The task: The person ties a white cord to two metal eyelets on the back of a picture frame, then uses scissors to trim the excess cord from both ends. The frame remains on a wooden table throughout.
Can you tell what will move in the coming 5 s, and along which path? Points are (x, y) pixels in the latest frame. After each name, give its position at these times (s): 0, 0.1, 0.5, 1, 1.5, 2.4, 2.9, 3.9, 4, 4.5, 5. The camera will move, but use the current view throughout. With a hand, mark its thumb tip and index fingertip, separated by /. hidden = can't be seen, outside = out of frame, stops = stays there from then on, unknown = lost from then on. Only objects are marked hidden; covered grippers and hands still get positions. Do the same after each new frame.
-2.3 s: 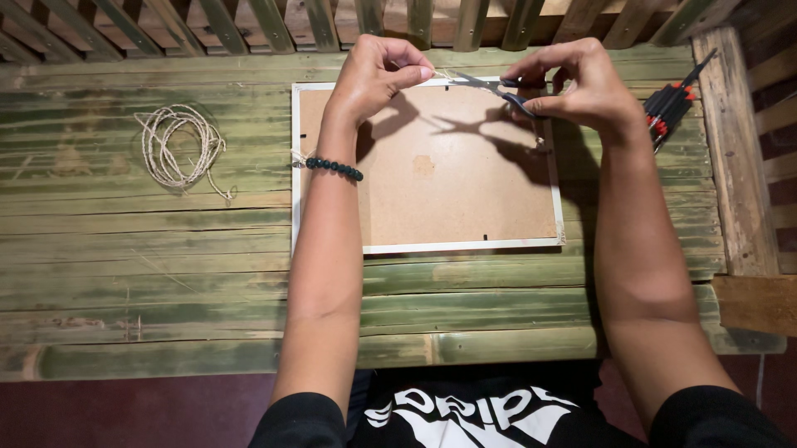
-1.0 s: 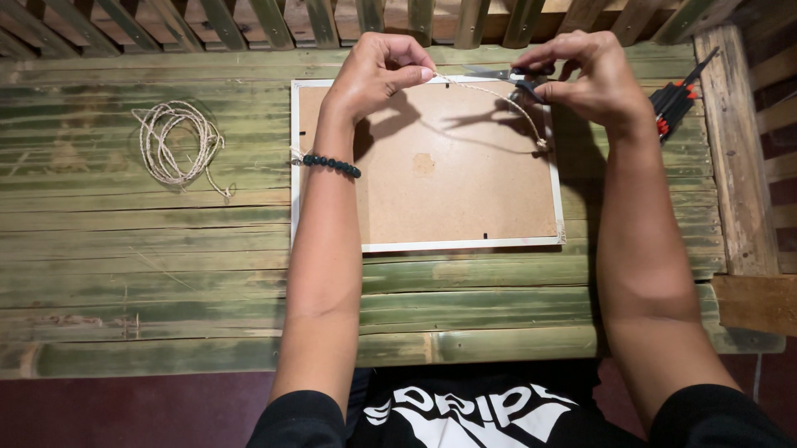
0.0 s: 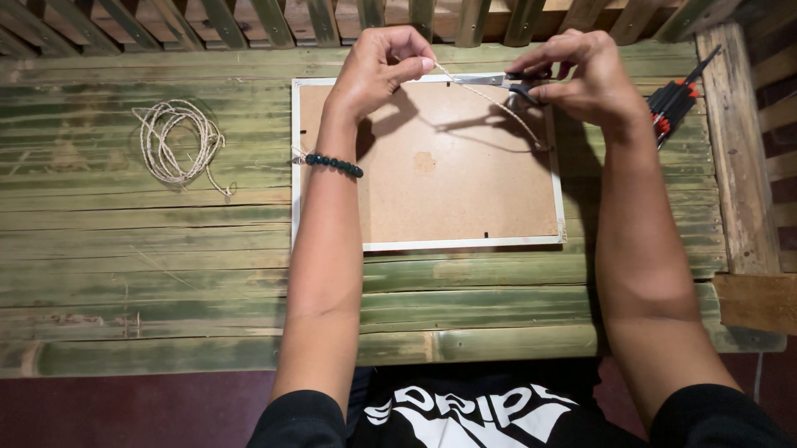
black-handled scissors: (501, 80) (504, 80) (515, 75) (519, 72) (513, 78) (509, 84) (508, 76) (511, 86) (520, 67) (530, 78) (523, 84)
white hanging cord: (441, 68) (442, 66) (449, 61) (458, 73) (461, 82) (458, 85) (459, 77) (457, 84) (457, 81) (463, 90) (466, 79)
left hand: (433, 62)/(430, 64) (434, 58)/(432, 60) (443, 56)/(443, 58) (448, 68)/(448, 72) (453, 72)/(452, 77) (454, 68)/(452, 78) (452, 70)/(446, 77) (452, 72)/(450, 83) (449, 70)/(447, 81) (454, 92)/(449, 93) (454, 70)/(458, 75)
right hand: (528, 98)/(515, 65) (529, 98)/(517, 64) (542, 93)/(530, 60) (547, 93)/(533, 50) (538, 100)/(523, 63) (534, 98)/(519, 67) (541, 99)/(525, 59) (532, 97)/(519, 69) (541, 80)/(528, 53) (555, 97)/(539, 63) (552, 106)/(538, 69)

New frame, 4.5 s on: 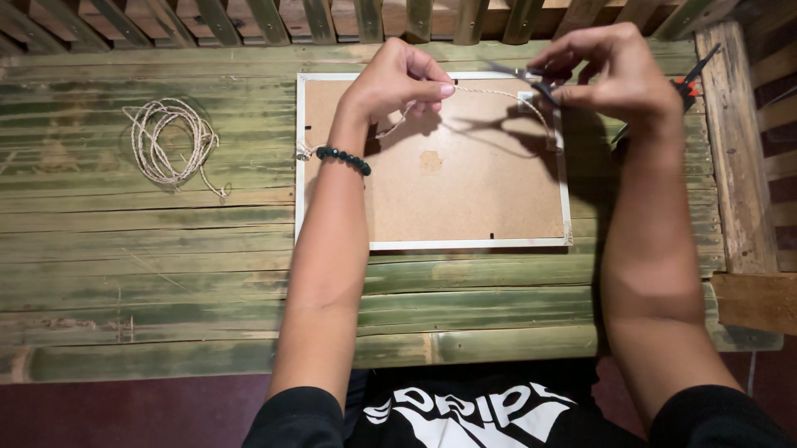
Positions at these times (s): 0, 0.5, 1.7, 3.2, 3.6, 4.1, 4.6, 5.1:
black-handled scissors: (524, 76) (518, 82) (516, 76) (522, 69) (515, 71) (515, 67) stops
white hanging cord: (458, 88) (461, 77) (459, 65) (462, 63) stops
left hand: (449, 90)/(444, 92) (449, 69)/(453, 73) (446, 58)/(450, 62) (455, 63)/(455, 66) stops
right hand: (550, 95)/(534, 61) (547, 104)/(533, 67) (542, 90)/(533, 65) (545, 86)/(537, 51) (542, 86)/(533, 55) (540, 80)/(532, 51) stops

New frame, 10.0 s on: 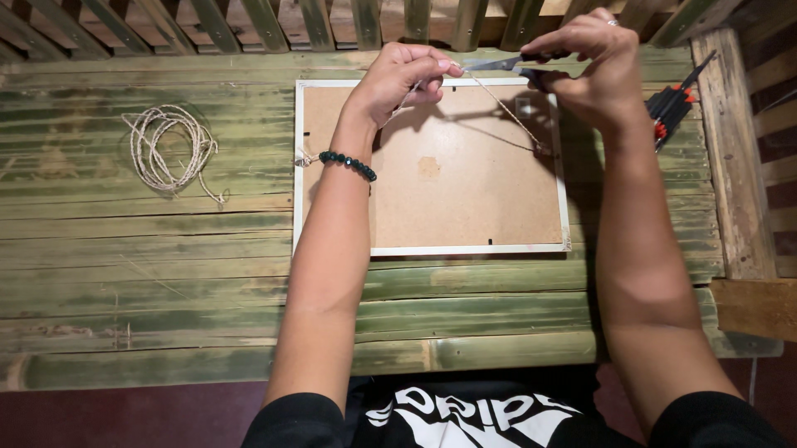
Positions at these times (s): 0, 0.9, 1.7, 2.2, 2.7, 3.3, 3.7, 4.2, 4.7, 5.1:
black-handled scissors: (514, 65) (517, 52) (477, 86) (548, 51) (564, 62) (509, 67) (496, 80) (487, 89) stops
white picture frame with brown backing: (431, 167) (431, 167) (431, 167) (461, 175) (446, 175) (454, 167) stops
white hanging cord: (461, 67) (440, 86) (420, 81) (456, 78) (434, 74) (452, 75) (442, 82) stops
left hand: (447, 64)/(456, 69) (380, 86)/(394, 53) (392, 84)/(401, 68) (429, 87)/(439, 68) (407, 81)/(416, 58) (433, 87)/(436, 84) (427, 96)/(421, 90) (425, 103)/(423, 90) (425, 99)/(423, 92) (427, 95)/(426, 90)
right hand: (539, 71)/(532, 49) (519, 67)/(520, 47) (506, 101)/(489, 66) (556, 77)/(558, 47) (579, 84)/(570, 57) (530, 95)/(525, 55) (526, 96)/(510, 60) (525, 99)/(503, 73) (513, 94)/(501, 73) (519, 96)/(504, 73)

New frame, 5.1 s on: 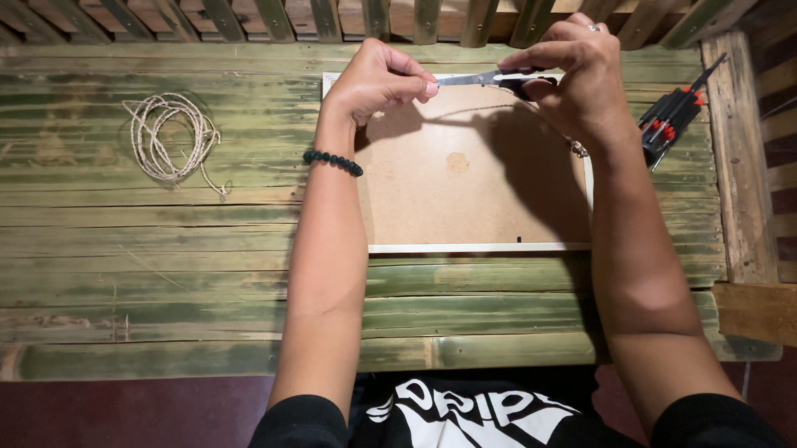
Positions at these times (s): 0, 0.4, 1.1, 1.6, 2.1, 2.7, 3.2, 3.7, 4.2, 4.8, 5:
black-handled scissors: (494, 78) (533, 40) (511, 41) (499, 74) (499, 74) (501, 68) (508, 49) (514, 45) (496, 49) (441, 93) (438, 94)
white hanging cord: (443, 82) (450, 69) (453, 73) (442, 72) (442, 73) (442, 64) (440, 76) (442, 85) (437, 85) (396, 111) (394, 111)
left hand: (432, 90)/(430, 85) (414, 79)/(430, 68) (427, 79)/(432, 78) (426, 73)/(431, 75) (428, 75)/(432, 75) (421, 69)/(429, 66) (398, 87)/(416, 71) (371, 94)/(394, 74) (370, 114)/(390, 73) stops
right hand: (525, 92)/(510, 68) (526, 66)/(531, 27) (530, 64)/(522, 32) (538, 87)/(516, 57) (538, 85)/(513, 56) (529, 77)/(518, 57) (512, 67)/(507, 43) (522, 64)/(514, 36) (523, 78)/(510, 41) (475, 105)/(447, 70) (470, 105)/(443, 73)

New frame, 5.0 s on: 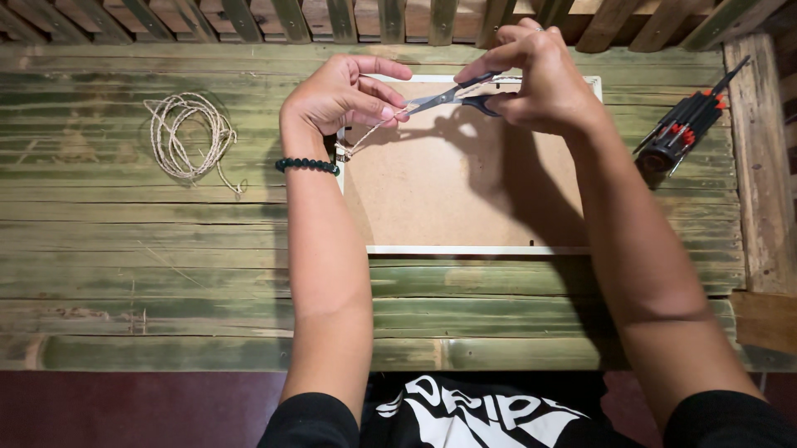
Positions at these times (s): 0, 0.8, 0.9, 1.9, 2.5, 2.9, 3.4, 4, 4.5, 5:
black-handled scissors: (456, 93) (454, 94) (453, 94) (454, 96) (527, 58) (551, 46) (562, 43) (488, 80) (464, 104) (462, 101)
white hanging cord: (411, 109) (407, 110) (408, 109) (407, 109) (455, 95) (457, 101) (456, 109) (451, 101) (412, 114) (413, 115)
left hand: (390, 115)/(406, 74) (388, 111)/(406, 69) (388, 110)/(406, 68) (389, 115)/(406, 67) (390, 96)/(402, 72) (387, 96)/(399, 85) (393, 130)/(414, 94) (397, 112)/(407, 84) stops
right hand: (488, 105)/(462, 71) (487, 100)/(460, 77) (484, 101)/(460, 76) (502, 89)/(459, 75) (533, 79)/(525, 48) (551, 62)/(551, 37) (565, 60)/(563, 32) (519, 96)/(502, 69) (500, 113)/(475, 82) (497, 111)/(474, 80)

